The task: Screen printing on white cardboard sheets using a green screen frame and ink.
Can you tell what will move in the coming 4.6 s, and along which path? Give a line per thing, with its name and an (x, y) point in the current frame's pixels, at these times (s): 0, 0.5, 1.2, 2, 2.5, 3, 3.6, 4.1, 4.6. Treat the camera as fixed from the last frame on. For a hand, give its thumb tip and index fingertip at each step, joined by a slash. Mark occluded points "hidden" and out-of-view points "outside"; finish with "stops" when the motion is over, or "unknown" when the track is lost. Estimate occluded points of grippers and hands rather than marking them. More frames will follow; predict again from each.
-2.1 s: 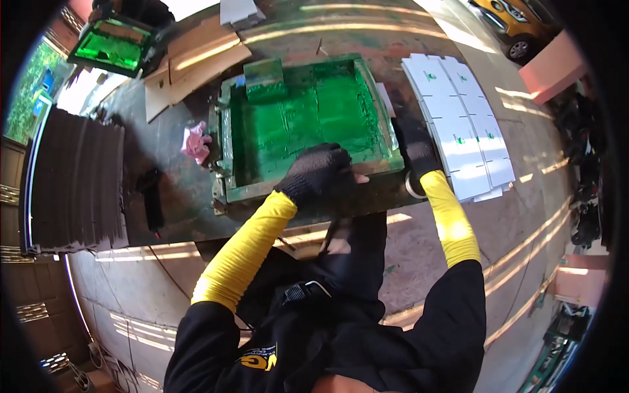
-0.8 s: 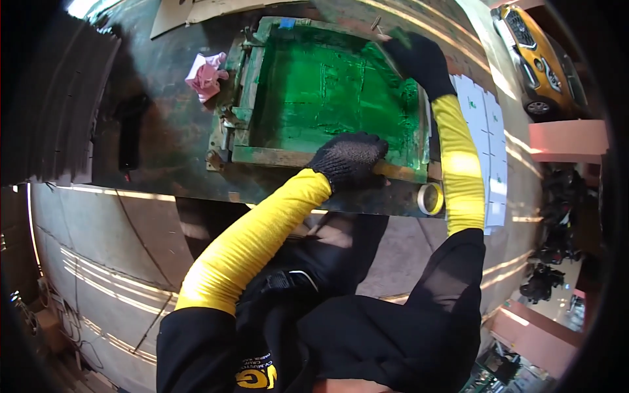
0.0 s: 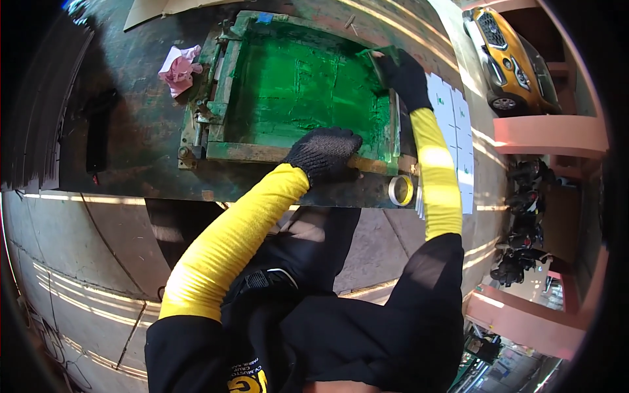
green wooden screen printing frame: (307, 90) (307, 97) (307, 97) (294, 94) (294, 102) (299, 94) (296, 90) (337, 96) (384, 56)
green ink-stained squeegee: (379, 69) (363, 62) (368, 86) (260, 43) (250, 50) (276, 50) (286, 24) (365, 18) (365, 18)
white slotted cardboard sheet: (396, 103) (396, 103) (396, 103) (396, 103) (396, 103) (396, 103) (396, 103) (396, 103) (335, 88)
left hand: (354, 175)/(350, 148) (354, 175)/(349, 149) (351, 173)/(345, 147) (351, 174)/(347, 154) (354, 173)/(352, 151) (354, 175)/(349, 152) (341, 172)/(339, 153) (349, 174)/(348, 157) (328, 140)/(313, 123)
right hand: (369, 57)/(379, 55) (349, 53)/(370, 50) (355, 84)/(360, 79) (252, 55)/(275, 40) (248, 55)/(270, 41) (274, 54)/(292, 47) outside/(284, 9) (430, 56)/(435, 48) (326, 107)/(330, 48)

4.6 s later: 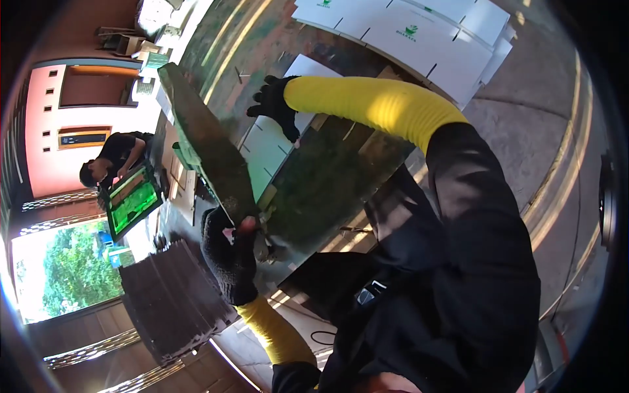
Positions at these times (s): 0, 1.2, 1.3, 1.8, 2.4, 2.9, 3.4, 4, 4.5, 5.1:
green wooden screen printing frame: (206, 147) (193, 158) (191, 162) (188, 176) (259, 147) (273, 158) (273, 163) (270, 158) (273, 155) (273, 162)
green ink-stained squeegee: (184, 155) (184, 155) (184, 155) (184, 155) (184, 155) (184, 155) (203, 175) (228, 136) (230, 135) (244, 171)
white slotted cardboard sheet: (278, 128) outside outside (355, 4) stops
left hand: (255, 218)/(235, 227) (234, 227)/(221, 219) (234, 229)/(221, 220) (230, 234)/(214, 221) (308, 188)/(289, 177) (342, 174)/(328, 159) (354, 168)/(339, 159) (348, 169)/(332, 156) (349, 166)/(333, 154) (344, 166)/(328, 156)
right hand: (297, 138)/(249, 112) (389, 12)/outside (392, 9)/outside (316, 75)/(310, 42) (333, 74)/(321, 66) (332, 63)/(328, 60) (209, 151)/(211, 124) (253, 102)/(254, 82) (249, 102)/(257, 77) (278, 135)/(280, 114)

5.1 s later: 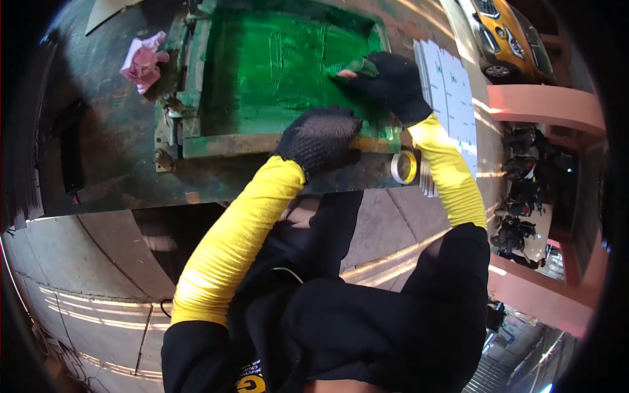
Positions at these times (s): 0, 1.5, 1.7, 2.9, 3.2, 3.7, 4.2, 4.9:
green wooden screen printing frame: (293, 74) (294, 76) (294, 70) (365, 62) (389, 39) (385, 23) (376, 5) (371, 12)
green ink-stained squeegee: (354, 73) (193, 72) (248, 18) outside stops
white slotted cardboard sheet: (399, 78) (399, 78) (399, 78) (399, 78) (349, 64) (322, 62) (414, 58) (454, 119)
left hand: (356, 155)/(350, 133) (361, 157)/(357, 140) (362, 152)/(360, 136) (365, 155)/(360, 131) (334, 134)/(322, 104) (331, 122)/(299, 90) (311, 110)/(287, 61) (309, 123)/(291, 61)
right hand: (347, 74)/(362, 67) (235, 75)/(256, 54) (277, 3)/(294, 1) (390, 54)/(397, 38) (282, 74)/(283, 18) (290, 89)/(278, 23) (395, 95)/(419, 42) (456, 108)/(479, 107)

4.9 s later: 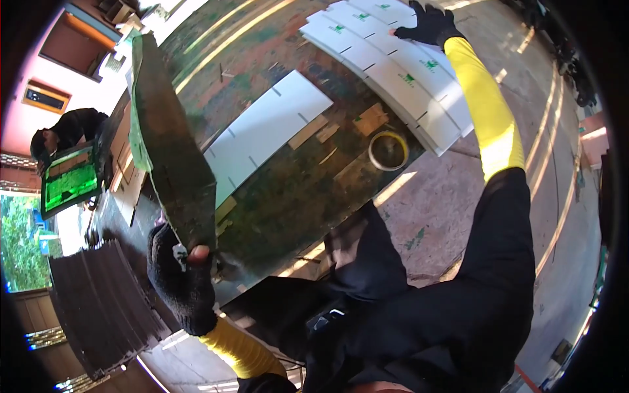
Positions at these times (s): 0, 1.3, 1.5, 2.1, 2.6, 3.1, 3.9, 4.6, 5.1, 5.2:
green wooden screen printing frame: (172, 147) (243, 165) (238, 171) (233, 175) (237, 168) (239, 167) (235, 171) (245, 164) stops
green ink-stained squeegee: (155, 162) (155, 162) (155, 162) (168, 184) (224, 148) (216, 118) (179, 171) (193, 204) (191, 142) (194, 139)
white slotted cardboard sheet: (408, 41) (386, 38) stops
left hand: (201, 245)/(174, 223) (318, 196)/(305, 178) (319, 194)/(305, 180) (319, 194)/(304, 180) (319, 188)/(305, 175) (324, 193)/(307, 178) (323, 190)/(307, 176) (328, 184)/(316, 169) (328, 189)/(313, 174) (329, 189)/(313, 173)
right hand: (395, 31)/(411, 5) (322, 80)/(316, 74) (210, 115)/(208, 87) (189, 159)/(191, 131) (241, 128)/(248, 111) (229, 108)/(241, 86) (188, 148)/(192, 135) (205, 200)/(201, 179) (172, 135)/(190, 111) (177, 134)/(189, 110)

